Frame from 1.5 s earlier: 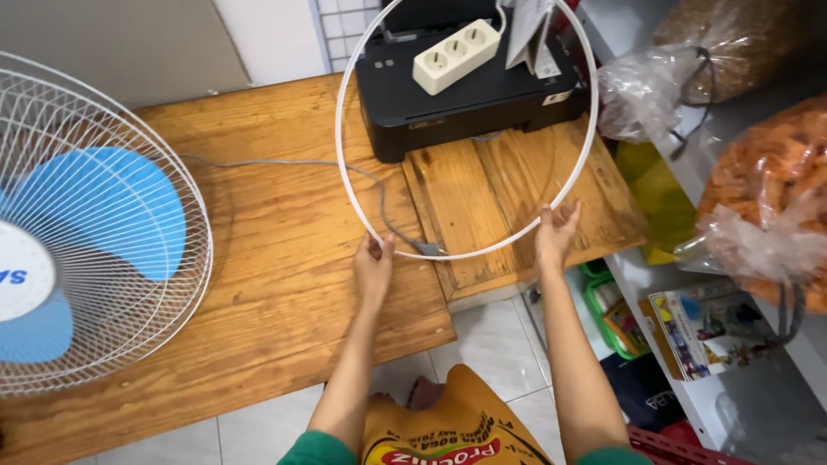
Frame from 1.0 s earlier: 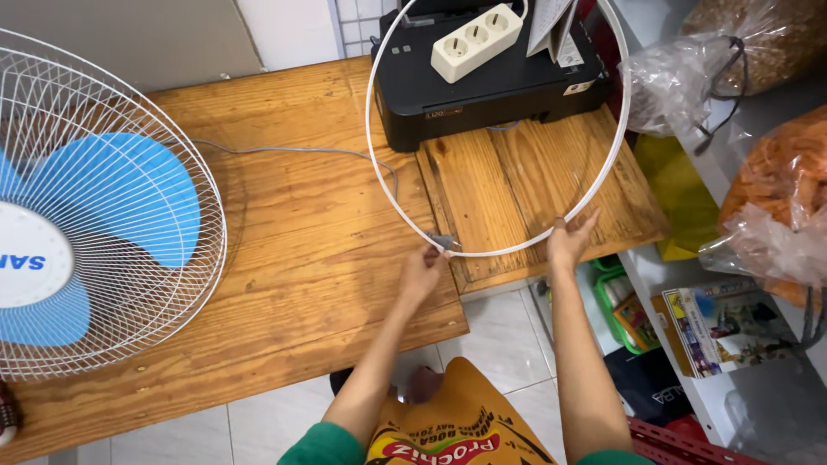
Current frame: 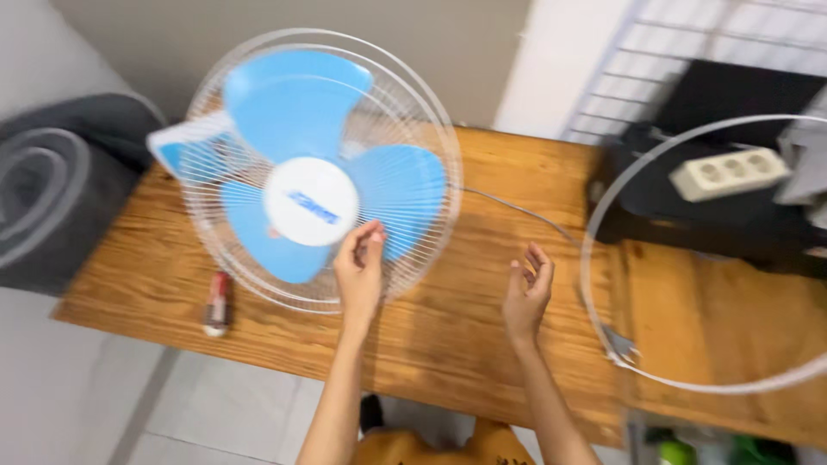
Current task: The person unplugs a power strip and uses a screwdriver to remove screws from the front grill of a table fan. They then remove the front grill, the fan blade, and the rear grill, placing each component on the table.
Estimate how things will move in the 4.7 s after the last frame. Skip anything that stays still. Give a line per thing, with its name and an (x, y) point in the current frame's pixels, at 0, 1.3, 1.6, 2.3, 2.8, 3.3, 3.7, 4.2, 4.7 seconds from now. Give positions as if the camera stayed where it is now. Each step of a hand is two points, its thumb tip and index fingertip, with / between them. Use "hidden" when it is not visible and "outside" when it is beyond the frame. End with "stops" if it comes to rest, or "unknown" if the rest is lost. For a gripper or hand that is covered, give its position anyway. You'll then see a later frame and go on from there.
white front grill with SANEX badge: (311, 199) (315, 180) (375, 186) (574, 307) (542, 238) (536, 209) (535, 206) (539, 204) (532, 206)
left hand: (376, 235)/(376, 224) (191, 184)/(175, 177) (234, 174)/(217, 159) (461, 275)/(438, 245) (450, 241)/(428, 225) (450, 218)/(422, 205) (447, 215)/(420, 204) (448, 215)/(422, 195) (456, 244)/(437, 217)
right hand: (515, 263)/(532, 247) (430, 208)/(453, 203) (508, 237)/(529, 232) (712, 416)/(736, 426) (671, 309)/(714, 311) (653, 269)/(695, 267) (647, 262)/(686, 258) (651, 259)/(688, 254) (643, 263)/(687, 260)

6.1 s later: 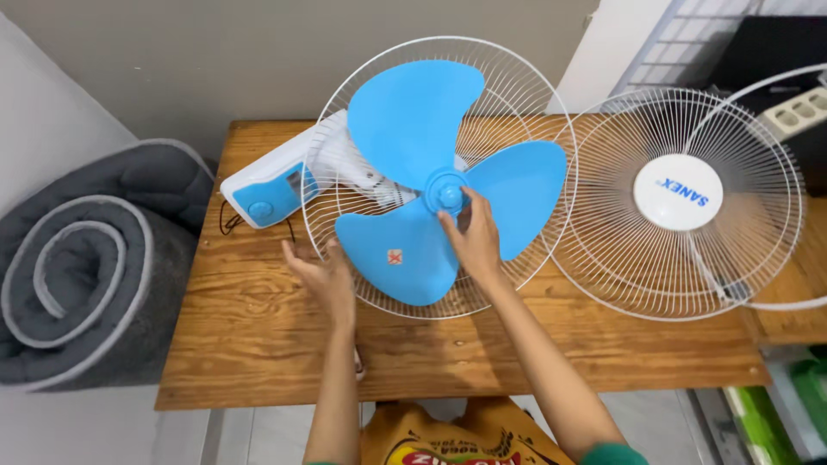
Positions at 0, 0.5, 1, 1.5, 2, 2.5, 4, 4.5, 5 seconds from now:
blue three-blade fan propeller: (447, 192) (447, 192) (447, 192) (438, 195) stops
small round blue blade cap: (448, 195) (440, 189) (427, 191) (431, 193) (431, 190) (429, 190) (428, 195) (418, 188) (431, 194)
left hand: (331, 238)/(285, 242) (324, 223)/(337, 223) (317, 205)/(330, 210) (346, 211)/(339, 209) (346, 211)/(337, 208) (347, 211)/(339, 209) (344, 211)/(334, 208) (383, 220)/(363, 188) (399, 237)/(374, 197)
right hand: (441, 214)/(466, 187) (433, 198)/(458, 182) (419, 197)/(446, 184) (426, 195)/(451, 197) (424, 190)/(459, 198) (425, 206)/(442, 185) (436, 187)/(455, 214) (433, 219)/(417, 196) (438, 185)/(459, 206)

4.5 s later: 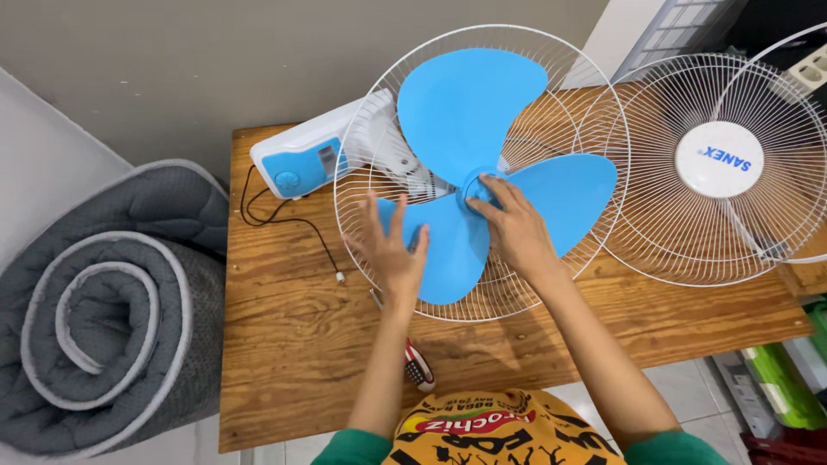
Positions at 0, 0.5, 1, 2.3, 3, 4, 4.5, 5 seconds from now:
left hand: (427, 228)/(404, 198) (444, 243)/(414, 205) stops
right hand: (488, 221)/(470, 200) (487, 184)/(507, 203) (489, 211)/(489, 195) (492, 228)/(472, 201) (495, 184)/(511, 199) (493, 185)/(501, 212) (482, 225)/(470, 199) (480, 192)/(508, 201)

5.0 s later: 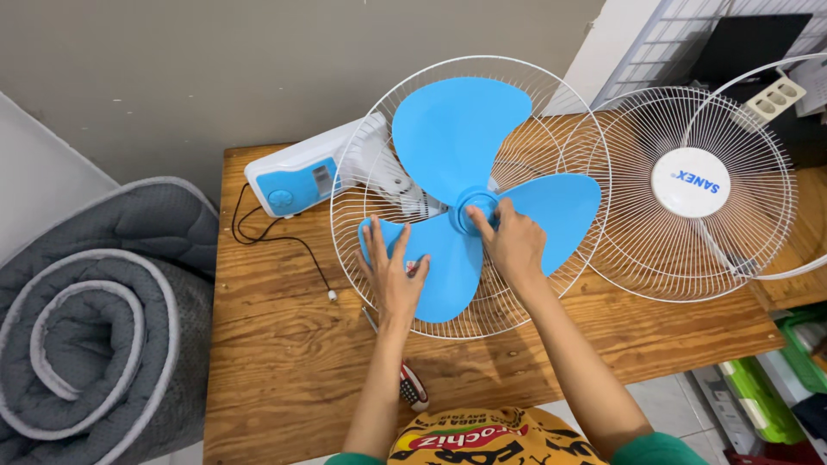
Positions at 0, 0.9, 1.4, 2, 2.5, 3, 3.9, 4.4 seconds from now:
small round blue blade cap: (477, 213) (475, 212) (474, 215) (473, 212) (474, 212) (473, 210) (479, 215) (509, 205)
right hand: (471, 211)/(498, 219) (468, 227)/(483, 205) (483, 203)/(493, 242) (475, 230)/(465, 210) (480, 196)/(493, 222) (478, 241)/(465, 217) (477, 214)/(497, 230) (503, 209)/(522, 200)

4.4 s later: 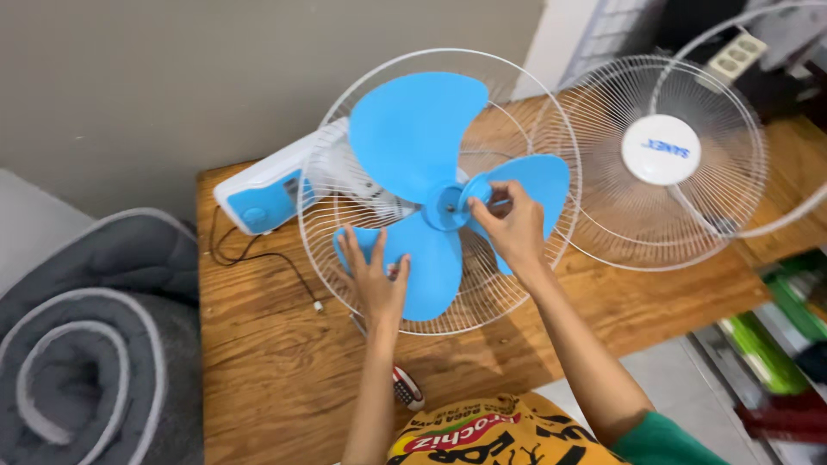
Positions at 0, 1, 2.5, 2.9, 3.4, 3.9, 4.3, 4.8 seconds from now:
blue three-blade fan propeller: (448, 207) (426, 222) (426, 222) (431, 210) (432, 212) (436, 214) (437, 214) (454, 235)
small round blue blade cap: (478, 196) (745, 291) (708, 290) stops
left hand: (409, 258)/(385, 233) (667, 320)/(670, 313) (422, 258)/(406, 242) (435, 224)/(404, 211) (442, 218)/(405, 205) (443, 217)/(407, 209) (444, 218)/(416, 218) (453, 235)/(430, 229)
right hand: (471, 201)/(489, 189) (736, 300)/(756, 289) (468, 225)/(470, 196) (433, 217)/(442, 175) (441, 219)/(450, 188) (440, 218)/(451, 189) (439, 218)/(452, 185) (463, 234)/(476, 205)

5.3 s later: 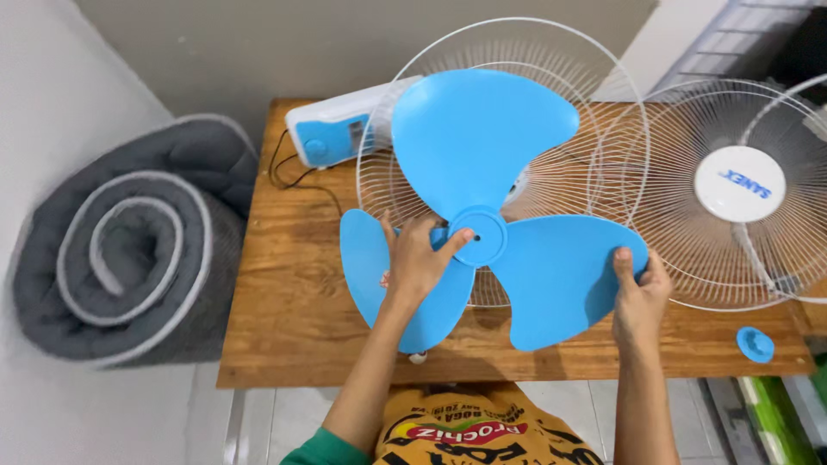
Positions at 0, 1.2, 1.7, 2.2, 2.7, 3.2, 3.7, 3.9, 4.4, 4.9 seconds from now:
blue three-blade fan propeller: (477, 236) (154, 247) (136, 230) (138, 246) stops
white round grill lock nut: hidden (479, 161) (479, 161) (479, 161) (479, 161) (494, 169) (487, 169) stops
left hand: (472, 233)/(457, 235) (101, 354)/(52, 353) (87, 324)/(57, 317) (55, 310)/(43, 296) (326, 263)/(333, 254) (405, 228)/(382, 205) (372, 216)/(351, 197) (370, 228)/(348, 203) stops
right hand: (620, 249)/(618, 253) (289, 183)/(295, 193) (255, 174)/(262, 178) (262, 193)/(279, 176) (444, 223)/(452, 213) (472, 190)/(514, 163) (472, 188)/(500, 157) (474, 188)/(499, 160) (482, 198)/(493, 162) (500, 188)/(471, 161)

